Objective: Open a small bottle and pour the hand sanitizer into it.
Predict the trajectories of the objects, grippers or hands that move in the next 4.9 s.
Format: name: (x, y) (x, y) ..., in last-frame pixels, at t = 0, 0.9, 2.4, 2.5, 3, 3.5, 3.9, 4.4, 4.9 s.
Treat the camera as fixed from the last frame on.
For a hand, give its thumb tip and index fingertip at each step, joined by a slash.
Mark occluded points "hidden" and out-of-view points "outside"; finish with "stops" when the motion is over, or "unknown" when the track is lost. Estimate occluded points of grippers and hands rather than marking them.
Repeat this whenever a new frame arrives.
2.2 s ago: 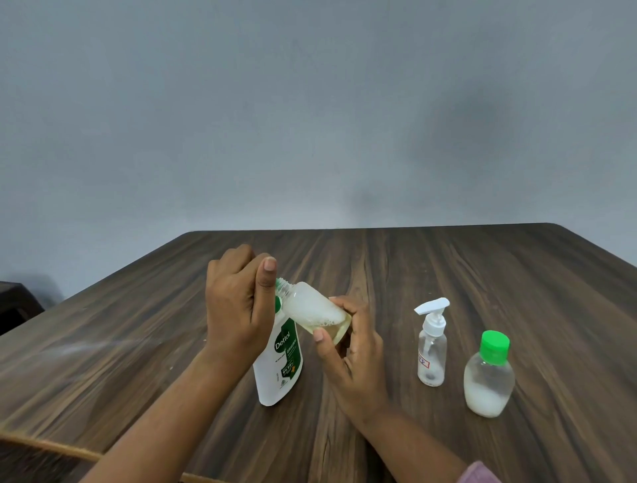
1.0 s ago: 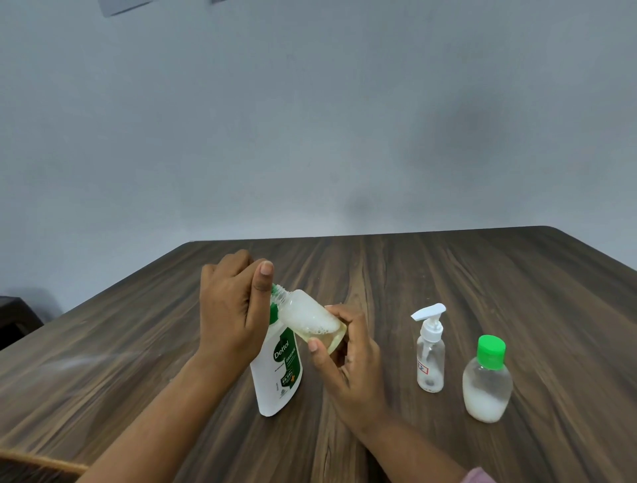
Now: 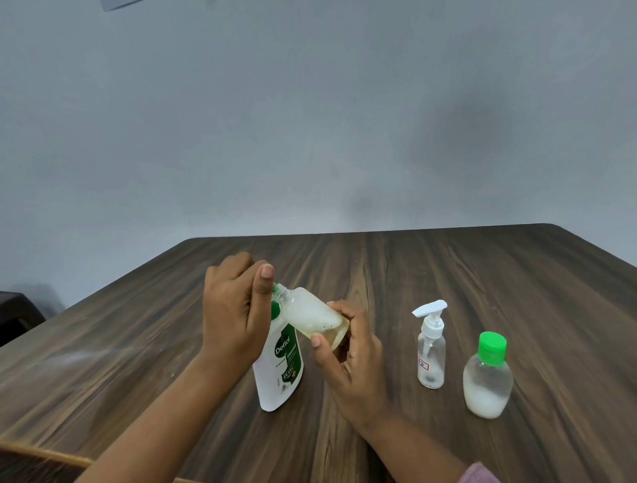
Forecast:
left hand: (259, 260)/(264, 294) (259, 249)/(262, 287) (264, 250)/(261, 289) (264, 246)/(261, 286) (265, 245)/(264, 286) (262, 249)/(262, 288) (262, 257)/(266, 292) (263, 262)/(267, 295) (265, 262)/(268, 294)

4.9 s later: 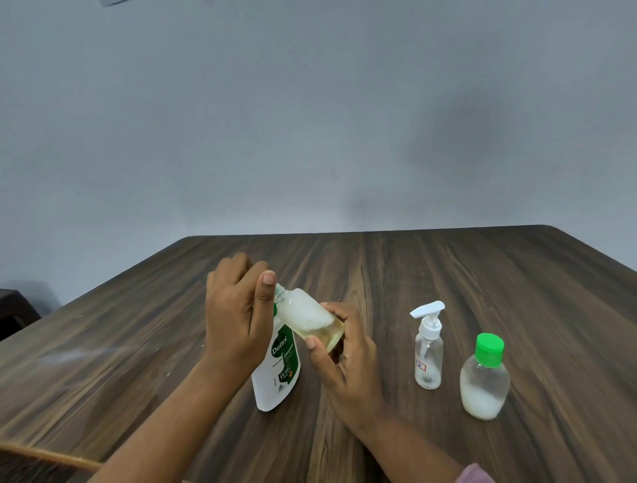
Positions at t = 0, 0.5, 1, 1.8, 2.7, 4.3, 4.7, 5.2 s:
white Dettol bottle with green pump: (277, 364) (274, 362) (273, 362) (275, 364) (270, 361) (258, 352) stops
small white screw cap: hidden hidden hidden hidden hidden hidden (255, 232) (305, 265)
left hand: (263, 262)/(266, 295) (262, 253)/(262, 292) (261, 253)/(260, 291) (260, 257)/(263, 292) (258, 254)/(260, 291) (254, 316)/(260, 304) (267, 237)/(261, 222) (319, 264)/(313, 252)

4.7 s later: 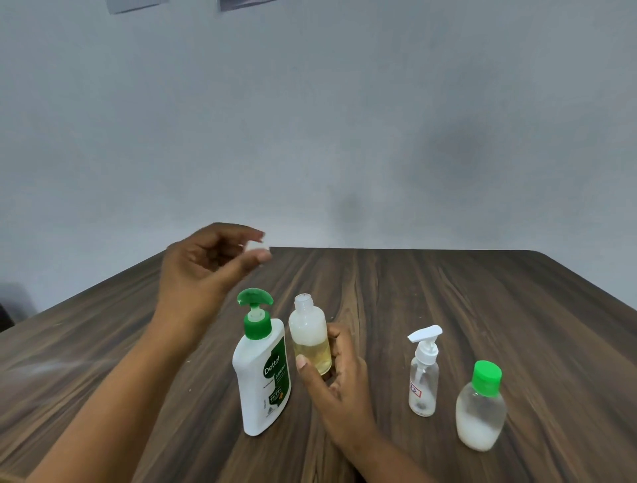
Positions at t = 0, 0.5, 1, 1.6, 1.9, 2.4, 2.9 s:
small clear bottle of yellowish liquid: (310, 337) (314, 340) (336, 336) (340, 337) (347, 334) stops
small white screw cap: (256, 248) (305, 284) (320, 288) (321, 287) (334, 285) (340, 288) (342, 288)
left hand: (268, 253)/(263, 238) (320, 284)/(314, 271) (332, 288)/(325, 283) (335, 281)/(322, 253) (350, 282)/(321, 254) (339, 282)/(320, 259) (341, 286)/(320, 262)
right hand: (297, 353)/(307, 330) (297, 353)/(309, 329) (314, 351)/(331, 319) (318, 349)/(332, 317) (331, 346)/(338, 318) stops

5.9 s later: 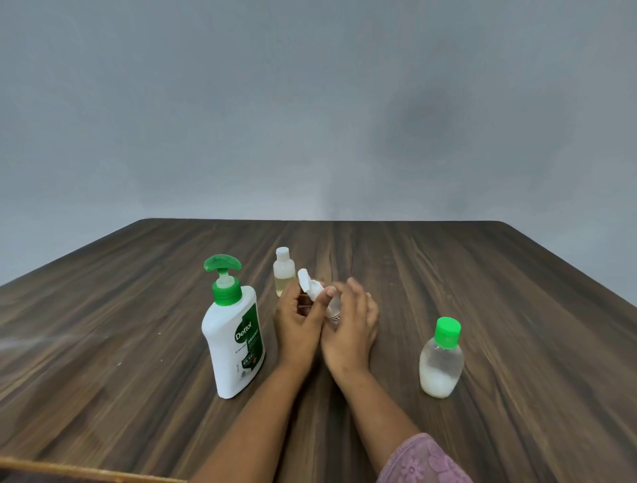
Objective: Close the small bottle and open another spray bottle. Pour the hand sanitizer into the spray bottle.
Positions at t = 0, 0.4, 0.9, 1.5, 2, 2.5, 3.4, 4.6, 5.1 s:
white Dettol bottle with green pump: (235, 337) (235, 337) (235, 337) (235, 337) (235, 337) (235, 337) (235, 337) (235, 339) (259, 336)
clear spray bottle with red-edged sticker: (333, 308) (331, 311) (329, 310) (351, 307) (358, 302) (350, 299) (343, 286) (283, 291) (287, 282)
white spray pump with tube: (312, 286) (308, 284) (290, 301) (290, 283) (300, 298) (315, 296) (301, 310) stops
left hand: (330, 287)/(323, 288) (319, 286)/(326, 288) (315, 283)/(310, 302) (306, 279)/(293, 275) (298, 309)/(308, 292) (308, 302)/(316, 286) (319, 332)/(314, 303) (234, 244)/(233, 252) (241, 241)/(240, 250)
right hand: (329, 308)/(335, 294) (326, 314)/(334, 305) (325, 314)/(337, 303) (345, 316)/(361, 300) (347, 317)/(362, 300) (343, 314)/(353, 296) (327, 293)/(341, 277) (287, 300)/(292, 275) (293, 294)/(304, 268)

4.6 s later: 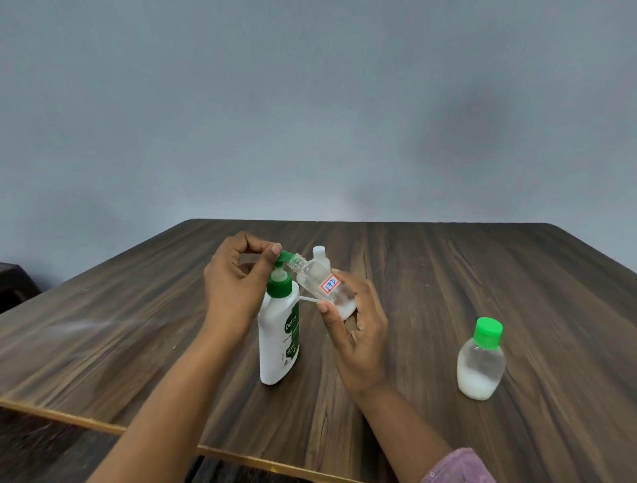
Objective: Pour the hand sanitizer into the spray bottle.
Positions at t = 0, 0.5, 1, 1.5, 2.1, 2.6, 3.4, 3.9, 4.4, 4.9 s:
white Dettol bottle with green pump: (280, 329) (302, 327) (312, 331) stops
clear spray bottle with red-edged sticker: (325, 285) (332, 277) (357, 282) (356, 285) (354, 288) stops
left hand: (280, 241)/(278, 249) (285, 238)/(284, 247) (306, 245)/(304, 254) (310, 250)/(305, 259) (316, 233)/(305, 262) (317, 230)/(303, 265) (321, 224)/(306, 259) (320, 217)/(309, 255) (319, 228)/(308, 262) (321, 233)/(309, 265)
right hand: (328, 295)/(332, 272) (333, 290)/(344, 265) (367, 288)/(371, 272) (367, 290)/(367, 283) (364, 292)/(366, 284) (364, 295)/(364, 288) (362, 295)/(362, 286) stops

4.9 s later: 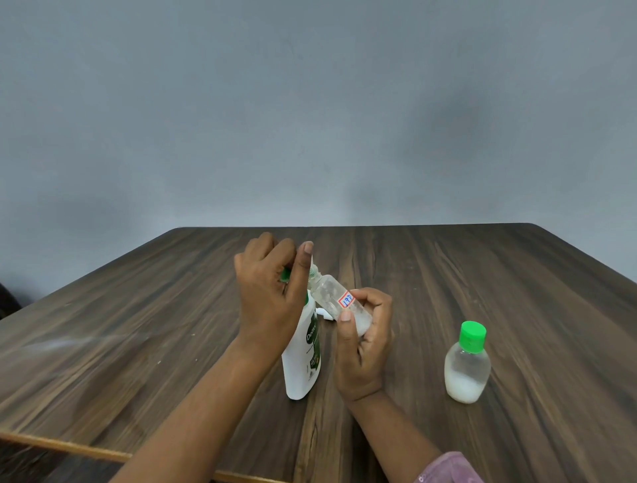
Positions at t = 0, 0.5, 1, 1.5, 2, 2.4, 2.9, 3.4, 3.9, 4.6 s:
left hand: (305, 241)/(293, 274) (309, 251)/(291, 281) (305, 249)/(286, 279) (305, 250)/(283, 277) (304, 247)/(285, 274) (306, 243)/(288, 271) (306, 246)/(289, 271) (305, 248)/(287, 275) (303, 251)/(285, 278) (298, 254)/(283, 279)

